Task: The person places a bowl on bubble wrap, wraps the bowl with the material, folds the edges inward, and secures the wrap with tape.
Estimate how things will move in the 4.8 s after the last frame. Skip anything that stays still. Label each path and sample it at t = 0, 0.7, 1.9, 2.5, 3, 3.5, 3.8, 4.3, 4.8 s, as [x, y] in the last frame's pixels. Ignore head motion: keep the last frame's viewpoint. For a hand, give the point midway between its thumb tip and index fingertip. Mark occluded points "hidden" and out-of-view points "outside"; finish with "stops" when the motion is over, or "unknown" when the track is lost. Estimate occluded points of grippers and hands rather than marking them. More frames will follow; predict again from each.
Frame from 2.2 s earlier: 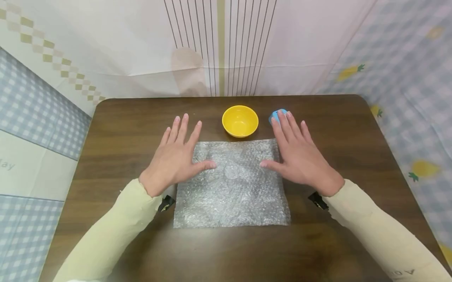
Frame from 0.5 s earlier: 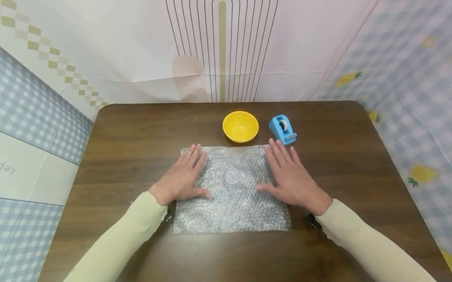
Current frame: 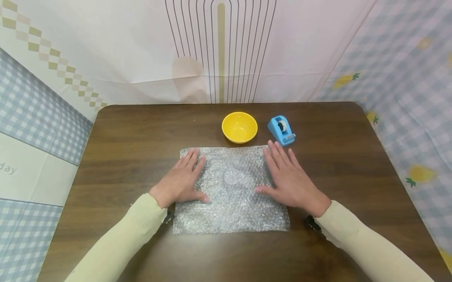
right hand: [261, 169] [260, 168] [254, 143] unknown

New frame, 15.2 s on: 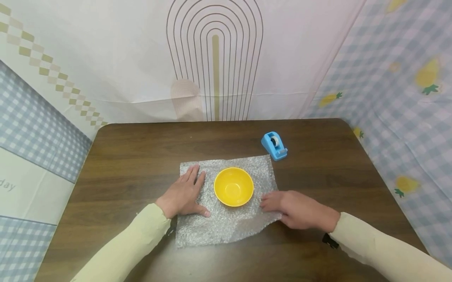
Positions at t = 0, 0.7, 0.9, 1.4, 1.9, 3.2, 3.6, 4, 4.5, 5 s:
left hand: [210, 193] [222, 186] [230, 188] [247, 191] [252, 185] [233, 175] stops
right hand: [268, 212] [261, 203] [258, 201] [253, 195] [248, 192] [259, 180] [262, 179] [263, 178] [261, 174] [265, 156]

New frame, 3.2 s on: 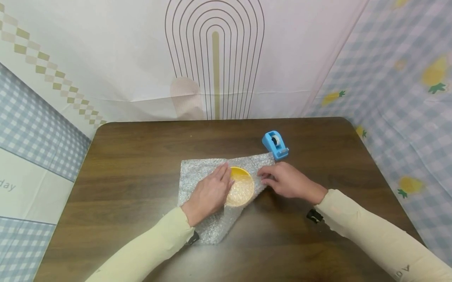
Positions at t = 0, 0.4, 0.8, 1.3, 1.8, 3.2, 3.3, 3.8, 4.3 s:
right hand: [260, 180] [263, 179] [263, 178] [262, 174] [266, 156] [264, 162] [264, 162] [260, 163] [256, 164]

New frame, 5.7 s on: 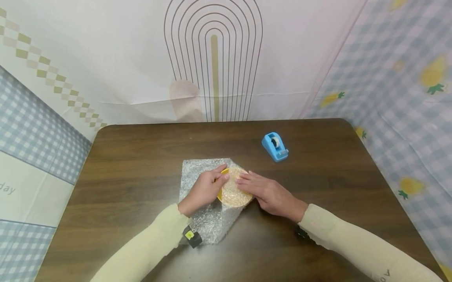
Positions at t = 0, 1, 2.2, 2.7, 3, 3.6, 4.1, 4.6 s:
left hand: [227, 183] [230, 182] [231, 179] [225, 169] [210, 162] [193, 163] [194, 167] [197, 161]

